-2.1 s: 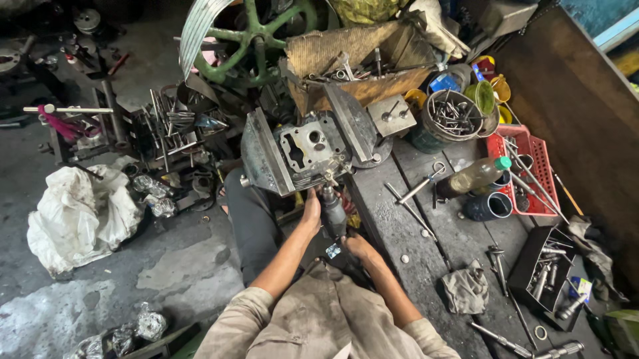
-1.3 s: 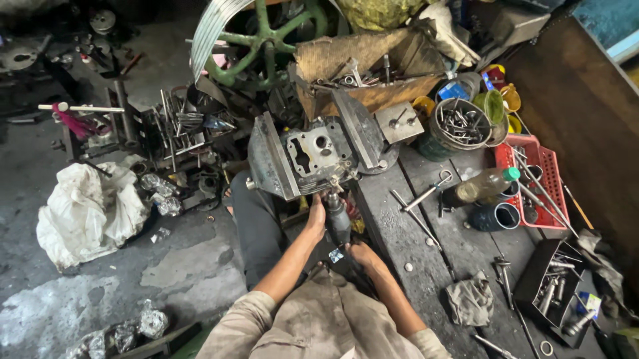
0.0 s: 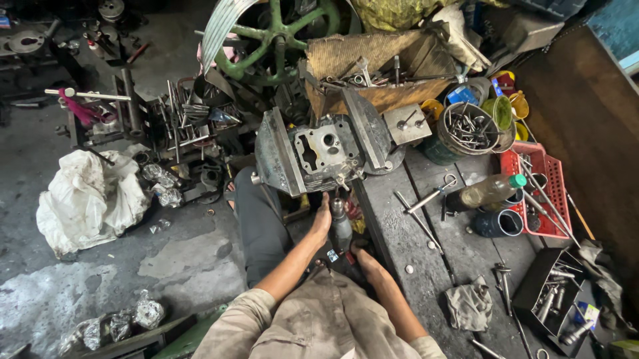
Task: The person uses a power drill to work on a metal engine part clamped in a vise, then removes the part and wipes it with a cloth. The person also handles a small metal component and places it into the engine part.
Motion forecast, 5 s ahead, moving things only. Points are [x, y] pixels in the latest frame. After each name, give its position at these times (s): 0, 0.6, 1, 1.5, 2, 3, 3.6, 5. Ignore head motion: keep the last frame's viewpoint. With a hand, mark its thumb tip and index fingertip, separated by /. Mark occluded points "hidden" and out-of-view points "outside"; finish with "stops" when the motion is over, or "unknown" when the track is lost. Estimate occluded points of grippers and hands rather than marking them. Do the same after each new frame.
left hand: [324, 194]/[345, 208] [322, 193]/[340, 198] [320, 192]/[340, 198] [320, 190]/[341, 199] [328, 190]/[344, 195] [335, 193]/[342, 194] [333, 195]/[340, 195] [342, 195]/[348, 201]
right hand: [350, 242]/[344, 246] [333, 247]/[334, 242] [329, 249]/[335, 239] [331, 244]/[345, 239] [329, 249]/[336, 251] [331, 257]/[336, 248] [333, 259]/[338, 256] [326, 254]/[332, 246]

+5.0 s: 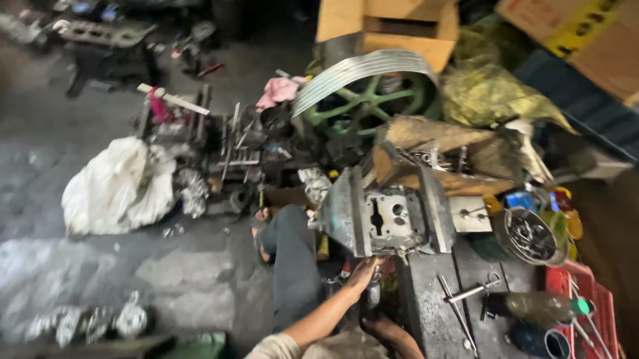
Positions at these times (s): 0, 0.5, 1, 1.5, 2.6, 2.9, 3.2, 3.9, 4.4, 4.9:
left hand: [384, 260]/[387, 267] [377, 256]/[385, 264] [390, 264]/[383, 257] [393, 268]/[387, 267] [394, 265]/[387, 266] [396, 268]/[390, 271] [395, 262]/[390, 262] [394, 262]/[391, 258] stops
right hand: [356, 317]/[360, 310] [356, 314]/[361, 303] [371, 300]/[370, 307] [371, 308]/[373, 317] [379, 303]/[374, 311] [380, 302]/[374, 307] [384, 297]/[375, 301] [373, 304]/[371, 303] [371, 305]/[368, 313] [366, 299]/[371, 297]

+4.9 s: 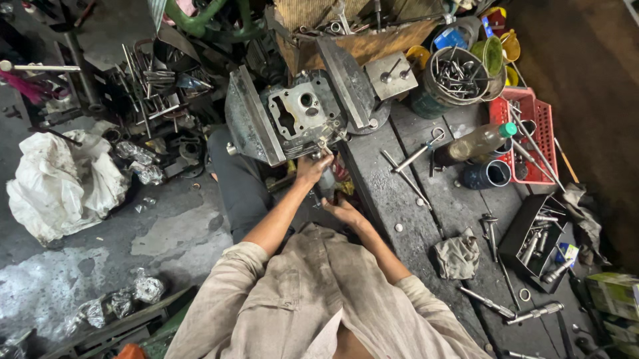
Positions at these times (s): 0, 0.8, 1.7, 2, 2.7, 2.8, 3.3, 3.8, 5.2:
left hand: [332, 158]/[328, 157] [330, 159]/[329, 159] [334, 159]/[328, 156] [331, 180]/[325, 163] [334, 180]/[323, 161] [334, 180]/[323, 162] [334, 181]/[323, 164] [333, 180]/[322, 165] [335, 174]/[310, 151]
right hand: [322, 199]/[330, 195] [326, 199]/[332, 200] [327, 201]/[328, 209] [332, 202]/[333, 192] [333, 203]/[340, 193] [332, 203]/[336, 197] [335, 205]/[340, 191] [333, 204]/[331, 200] [333, 198]/[345, 183]

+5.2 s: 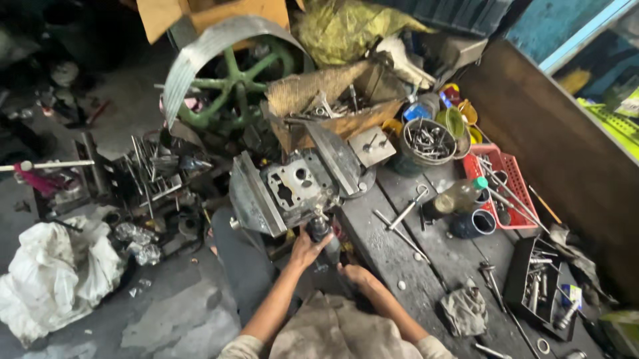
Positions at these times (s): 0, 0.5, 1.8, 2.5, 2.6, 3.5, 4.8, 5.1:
left hand: [332, 235]/[306, 215] [330, 233]/[313, 215] [343, 242]/[321, 223] [340, 241]/[321, 224] [339, 241]/[318, 223] [338, 241]/[316, 218] stops
right hand: [332, 258]/[342, 243] [333, 259]/[345, 245] [392, 252]/[382, 246] [475, 226]/[481, 219] [473, 223]/[478, 216] [442, 218]/[457, 206] [324, 189]/[309, 176] [331, 192]/[305, 180]

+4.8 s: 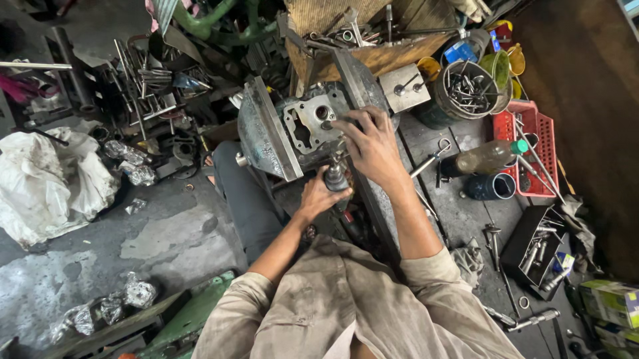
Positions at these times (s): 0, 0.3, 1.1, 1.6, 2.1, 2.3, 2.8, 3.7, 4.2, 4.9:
right hand: [347, 141]/[333, 124] [354, 145]/[328, 128] [364, 147]/[332, 125] [354, 143]/[329, 112] [359, 213]/[351, 200] [384, 212]/[363, 191] [364, 202]/[349, 180] [330, 156]/[330, 124] [353, 149]/[323, 117] [342, 214]/[345, 206]

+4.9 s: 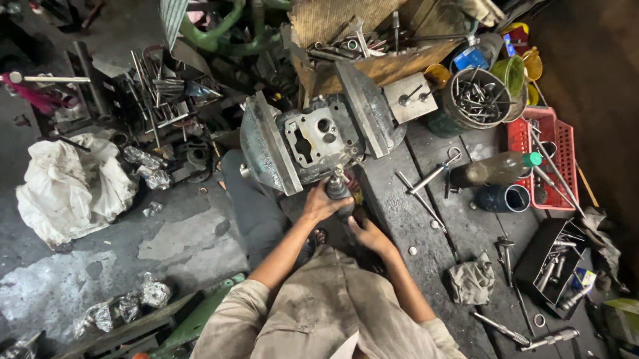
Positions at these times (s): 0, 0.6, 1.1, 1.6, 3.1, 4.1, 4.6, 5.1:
left hand: [351, 202]/[333, 177] [349, 194]/[337, 178] stops
right hand: [349, 220]/[353, 211] [348, 216]/[346, 216] [350, 214]/[346, 219] [350, 213]/[348, 215] [350, 211]/[349, 228] [345, 211]/[347, 226] [344, 212]/[351, 229] [348, 211]/[344, 224]

